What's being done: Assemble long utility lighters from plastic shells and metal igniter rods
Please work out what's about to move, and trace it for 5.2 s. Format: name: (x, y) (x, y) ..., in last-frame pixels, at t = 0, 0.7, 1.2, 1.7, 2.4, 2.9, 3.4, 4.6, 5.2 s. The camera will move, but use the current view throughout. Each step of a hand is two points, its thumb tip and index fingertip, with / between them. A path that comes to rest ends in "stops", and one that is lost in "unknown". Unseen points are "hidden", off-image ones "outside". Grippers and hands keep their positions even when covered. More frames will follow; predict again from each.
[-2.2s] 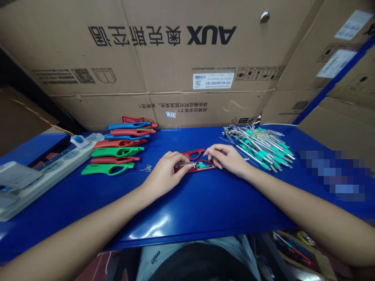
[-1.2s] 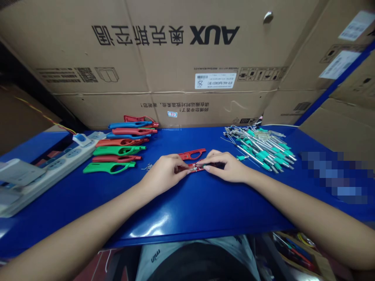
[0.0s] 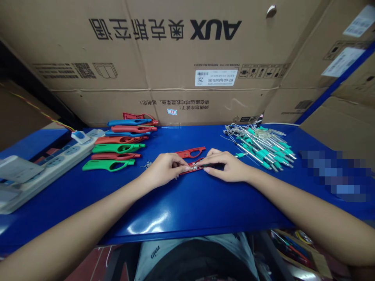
red lighter body with green trigger: (192, 169) (195, 167) (199, 165) (201, 164) (202, 164) (202, 164) (201, 164) (194, 166) (194, 166)
left hand: (190, 168)/(189, 170) (188, 170)/(189, 171) (192, 173)/(199, 166) (193, 170)/(202, 167) (191, 170)/(202, 167) (190, 170)/(201, 166) (190, 170)/(202, 168) (179, 154)/(181, 153) (189, 164)/(188, 154)
right hand: (206, 170)/(195, 166) (207, 167)/(196, 161) (210, 167)/(207, 164) (209, 167)/(207, 166) (214, 163)/(211, 165) (216, 166)/(210, 168) (218, 161)/(211, 159) (212, 161)/(205, 150) (211, 161)/(214, 158)

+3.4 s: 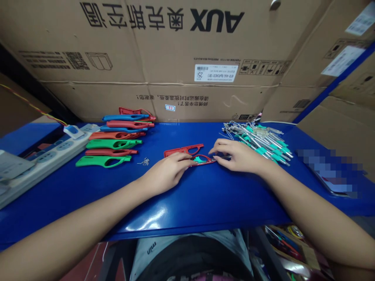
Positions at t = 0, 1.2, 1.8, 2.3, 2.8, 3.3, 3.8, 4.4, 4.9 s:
red lighter body with green trigger: (199, 161) (192, 163) (192, 163) (191, 166) (191, 166) (191, 165) (193, 163) (195, 157) (198, 165)
red lighter shell cover half: (184, 151) (188, 144) (191, 153) (190, 162) (190, 162) (190, 162) (193, 161) (195, 156) (198, 164)
left hand: (188, 167)/(200, 165) (176, 150)/(179, 150) (186, 161)/(186, 151) (182, 169)/(185, 159) (178, 168)/(181, 160) (178, 168)/(182, 160) (177, 167)/(181, 161) (183, 159)/(179, 158) (193, 169)/(192, 162)
right hand: (216, 158)/(209, 156) (210, 159)/(203, 148) (209, 158)/(212, 156) (208, 167)/(214, 164) (210, 167)/(213, 165) (210, 166)/(211, 164) (211, 166)/(213, 164) (210, 160)/(211, 156) (205, 165)/(207, 163)

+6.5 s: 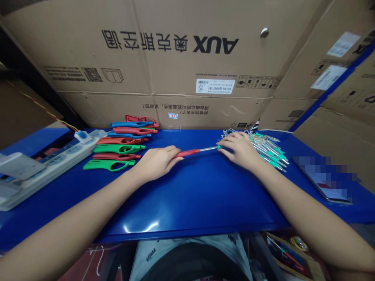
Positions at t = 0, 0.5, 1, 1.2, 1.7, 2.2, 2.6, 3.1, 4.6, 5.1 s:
red lighter body with green trigger: (186, 154) (193, 163) (197, 169) (198, 172) (198, 175) (193, 165) (191, 159) (193, 171) (198, 164) (200, 169)
red lighter shell cover half: (186, 153) (193, 162) (197, 169) (198, 172) (198, 175) (193, 165) (191, 158) (193, 170) (197, 163) (200, 168)
metal igniter rod with green collar: (211, 148) (206, 161) (209, 168) (210, 169) (209, 173) (208, 163) (212, 156) (208, 169) (216, 163) (235, 166)
left hand: (182, 159)/(179, 157) (188, 168)/(188, 163) (192, 175)/(191, 169) (193, 177)/(192, 172) (193, 180)/(191, 175) (189, 170)/(191, 164) (186, 164)/(187, 161) (191, 176)/(192, 174) (187, 166)/(193, 161) (192, 171)/(197, 165)
right hand: (219, 149)/(218, 145) (205, 164)/(203, 160) (207, 168)/(211, 168) (208, 172)/(213, 172) (208, 175)/(214, 177) (205, 167)/(203, 161) (210, 159)/(210, 157) (206, 171)/(208, 171) (212, 166)/(216, 160) unknown

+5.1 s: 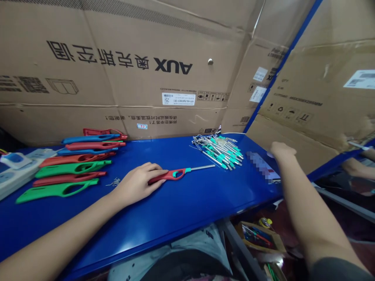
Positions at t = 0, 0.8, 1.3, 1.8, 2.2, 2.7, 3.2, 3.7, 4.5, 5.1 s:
metal igniter rod with green collar: (200, 168) (201, 168) (210, 168) (210, 168) (210, 168) (210, 168) (210, 168) (210, 168) (210, 168) (213, 166)
small screwdriver with dark red handle: hidden (187, 138) (136, 160) (136, 161) (135, 162) (144, 153) (173, 145) (170, 153) (170, 150) (167, 152)
tiny metal screw: hidden hidden hidden hidden hidden (116, 168) (157, 163) (157, 168) (157, 169) (158, 174)
left hand: (164, 179)/(169, 173) (158, 182)/(174, 176) (167, 192)/(174, 180) (166, 192)/(174, 180) (167, 192)/(174, 180) (166, 191)/(175, 179) (162, 174)/(161, 161) (163, 173)/(162, 170) (160, 171)/(160, 171) (161, 177)/(160, 180)

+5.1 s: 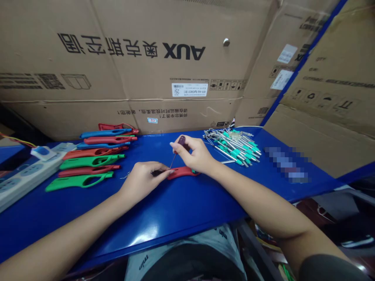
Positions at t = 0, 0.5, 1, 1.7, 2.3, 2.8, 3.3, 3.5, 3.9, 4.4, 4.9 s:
red lighter body with green trigger: (182, 173) (175, 176) (176, 176) (174, 179) (174, 180) (178, 178) stops
red lighter shell cover half: (182, 172) (175, 175) (177, 175) (174, 178) (174, 179) (178, 177) stops
small screwdriver with dark red handle: (179, 147) (175, 156) (175, 153) (169, 158) (168, 163) (168, 160) stops
left hand: (172, 172)/(171, 175) (178, 179)/(174, 183) (174, 181)/(179, 171) (175, 182)/(176, 177) stops
right hand: (171, 144)/(175, 153) (171, 162)/(159, 147) (172, 157)/(163, 139) (166, 164)/(157, 146) (168, 161)/(153, 152) (167, 156)/(157, 151) (163, 161)/(160, 156) (169, 156)/(157, 150) (169, 155)/(155, 147) (170, 155)/(154, 144) (167, 159)/(156, 152)

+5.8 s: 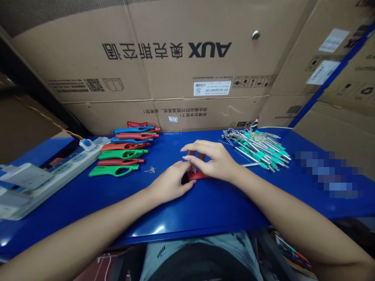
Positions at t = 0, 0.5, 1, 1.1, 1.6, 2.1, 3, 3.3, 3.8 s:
red lighter body with green trigger: (197, 176) (198, 176) (201, 175) (201, 176) (193, 177) (184, 161) (184, 133) (182, 132) (181, 131)
red lighter shell cover half: (197, 176) (198, 175) (201, 174) (201, 175) (193, 176) (184, 161) (184, 133) (182, 132) (180, 131)
metal igniter rod with green collar: (250, 165) (250, 165) (254, 164) (254, 163) (248, 165) (216, 156) (208, 133) (206, 130) (207, 130)
small screwdriver with dark red handle: (193, 158) (195, 162) (194, 160) (193, 157) (189, 163) (234, 137) hidden hidden hidden
left hand: (194, 180)/(194, 174) (194, 180)/(196, 173) (194, 180)/(194, 176) (194, 180)/(194, 176) (194, 180)/(194, 175) (171, 165)/(175, 163) (177, 135)/(176, 132) (177, 134)/(175, 129) (158, 124)/(156, 122)
right hand: (187, 158)/(182, 154) (186, 160)/(187, 157) (190, 153)/(185, 150) (192, 152)/(182, 149) (181, 157)/(179, 158) (227, 132)/(224, 134) (226, 148)/(220, 148) (226, 147)/(219, 146) (225, 145)/(220, 144)

